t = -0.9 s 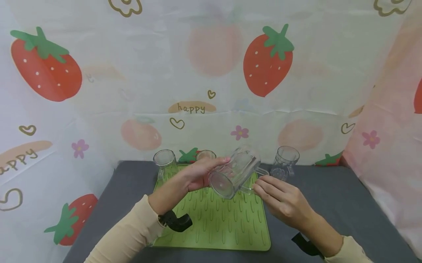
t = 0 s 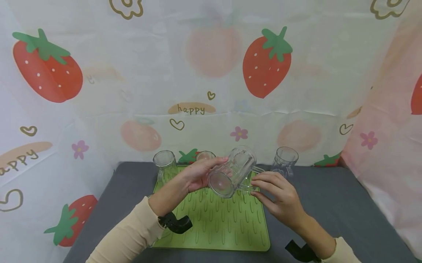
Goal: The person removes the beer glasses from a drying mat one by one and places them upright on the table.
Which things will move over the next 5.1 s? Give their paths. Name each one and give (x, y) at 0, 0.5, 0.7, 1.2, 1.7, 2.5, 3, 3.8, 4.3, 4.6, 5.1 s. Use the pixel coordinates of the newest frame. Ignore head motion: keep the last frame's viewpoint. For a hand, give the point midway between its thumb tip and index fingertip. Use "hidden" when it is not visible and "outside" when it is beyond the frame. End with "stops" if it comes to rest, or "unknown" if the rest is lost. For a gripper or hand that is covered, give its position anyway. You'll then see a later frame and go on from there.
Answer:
clear glass beer mug: (233, 172) (232, 169) (231, 165) (233, 168) (233, 174) (234, 177) (244, 170) (261, 155) (275, 146) (285, 141) (302, 140)
left hand: (225, 158) (224, 161) (223, 159) (220, 161) (220, 168) (222, 171) (225, 171) (223, 172) (209, 173) (193, 175) (161, 177)
right hand: (246, 184) (250, 181) (253, 176) (260, 168) (255, 169) (254, 173) (264, 171) (279, 160) (291, 153) (299, 150) (312, 150)

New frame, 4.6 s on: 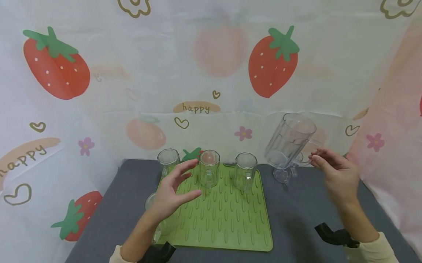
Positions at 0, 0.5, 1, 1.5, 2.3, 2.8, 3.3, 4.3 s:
clear glass beer mug: (290, 141) (307, 140) (323, 143) (331, 149) (330, 159) (319, 163) (313, 166) (311, 165)
left hand: (197, 173) (165, 175) (142, 188) (139, 202) (149, 217) (152, 221) stops
right hand: (304, 151) (317, 151) (329, 155) (334, 160) (331, 170) (320, 171) (314, 174) (312, 174)

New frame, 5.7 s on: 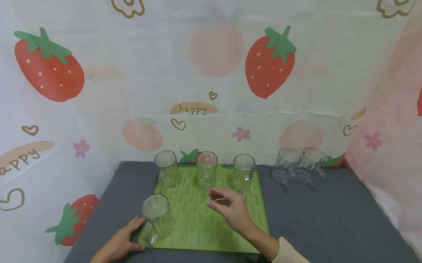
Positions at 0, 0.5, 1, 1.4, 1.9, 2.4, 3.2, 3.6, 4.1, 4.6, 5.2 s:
clear glass beer mug: (158, 216) (158, 216) (158, 216) (158, 216) (159, 215) (161, 214) (163, 212) (165, 210) (171, 209) (178, 207) (197, 191)
right hand: (205, 191) (167, 224) (152, 235) (147, 234) (148, 231) (152, 233) (160, 229) (168, 222) (183, 209) (194, 203) (213, 190)

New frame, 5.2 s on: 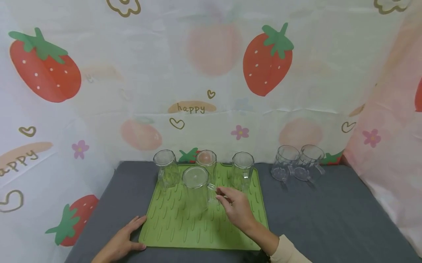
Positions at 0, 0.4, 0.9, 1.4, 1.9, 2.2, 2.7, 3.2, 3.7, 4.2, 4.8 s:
clear glass beer mug: (196, 190) (216, 183) (234, 175) (243, 168) (245, 167) (246, 167) (247, 165) (247, 161) (246, 164) (243, 166) (238, 172)
left hand: (150, 224) (150, 223) (150, 223) (150, 223) (150, 224) (150, 223) (150, 224) (151, 222) (157, 194) (190, 172) (224, 165)
right hand: (213, 188) (232, 184) (249, 179) (258, 173) (261, 171) (261, 170) (263, 170) (263, 171) (264, 172) (262, 173) (256, 178)

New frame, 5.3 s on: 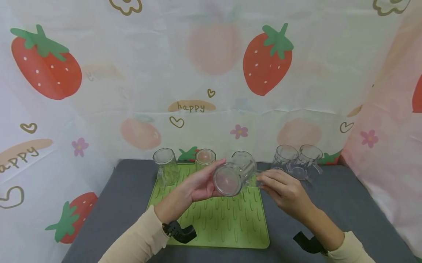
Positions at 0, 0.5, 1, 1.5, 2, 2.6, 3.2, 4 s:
clear glass beer mug: (235, 175) (234, 173) (233, 170) (234, 168) (236, 178) (237, 184) (237, 184) (243, 173)
left hand: (225, 161) (224, 161) (224, 160) (222, 163) (223, 172) (223, 177) (222, 177) (218, 174)
right hand: (252, 180) (252, 181) (253, 181) (258, 177) (261, 172) (258, 176) (258, 177) (264, 169)

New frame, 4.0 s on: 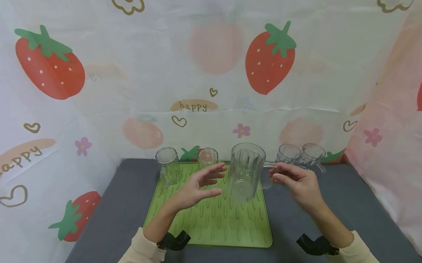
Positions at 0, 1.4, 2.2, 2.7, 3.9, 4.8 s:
clear glass beer mug: (246, 172) (321, 134) (345, 137) (349, 146) (333, 165) (331, 165)
left hand: (220, 173) (156, 201) (154, 220) stops
right hand: (266, 169) (330, 143) (349, 147) (352, 157) (333, 171) (330, 174)

